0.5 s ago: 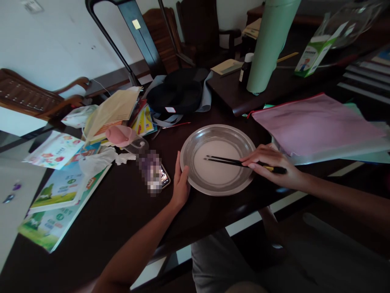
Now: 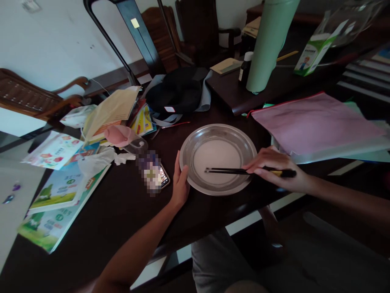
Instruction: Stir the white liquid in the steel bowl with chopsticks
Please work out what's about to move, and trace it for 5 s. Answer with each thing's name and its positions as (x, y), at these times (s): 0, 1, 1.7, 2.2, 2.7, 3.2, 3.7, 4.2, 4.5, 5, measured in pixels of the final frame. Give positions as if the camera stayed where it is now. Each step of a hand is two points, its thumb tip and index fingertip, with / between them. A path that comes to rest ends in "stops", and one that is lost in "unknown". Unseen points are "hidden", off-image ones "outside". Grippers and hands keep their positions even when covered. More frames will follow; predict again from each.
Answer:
pair of black chopsticks: (250, 172) (246, 161) (243, 163) (259, 171) (269, 157) (243, 161) (265, 170) (269, 156) (260, 171) (271, 158)
right hand: (255, 170)/(250, 173) (248, 161)/(243, 164) (245, 164)/(241, 166) (263, 166)/(256, 172) (271, 148)/(263, 160) (245, 162)/(240, 164) (267, 163)/(260, 172) (268, 150)/(262, 159) (262, 165)/(255, 173) (271, 151)/(263, 162)

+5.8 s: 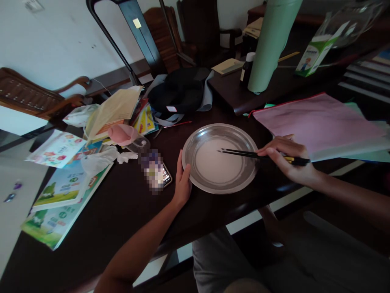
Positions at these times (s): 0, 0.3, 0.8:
pair of black chopsticks: (264, 156) (261, 170) (265, 157)
right hand: (266, 150)/(260, 159) (265, 162)/(258, 172) (266, 152)/(261, 160)

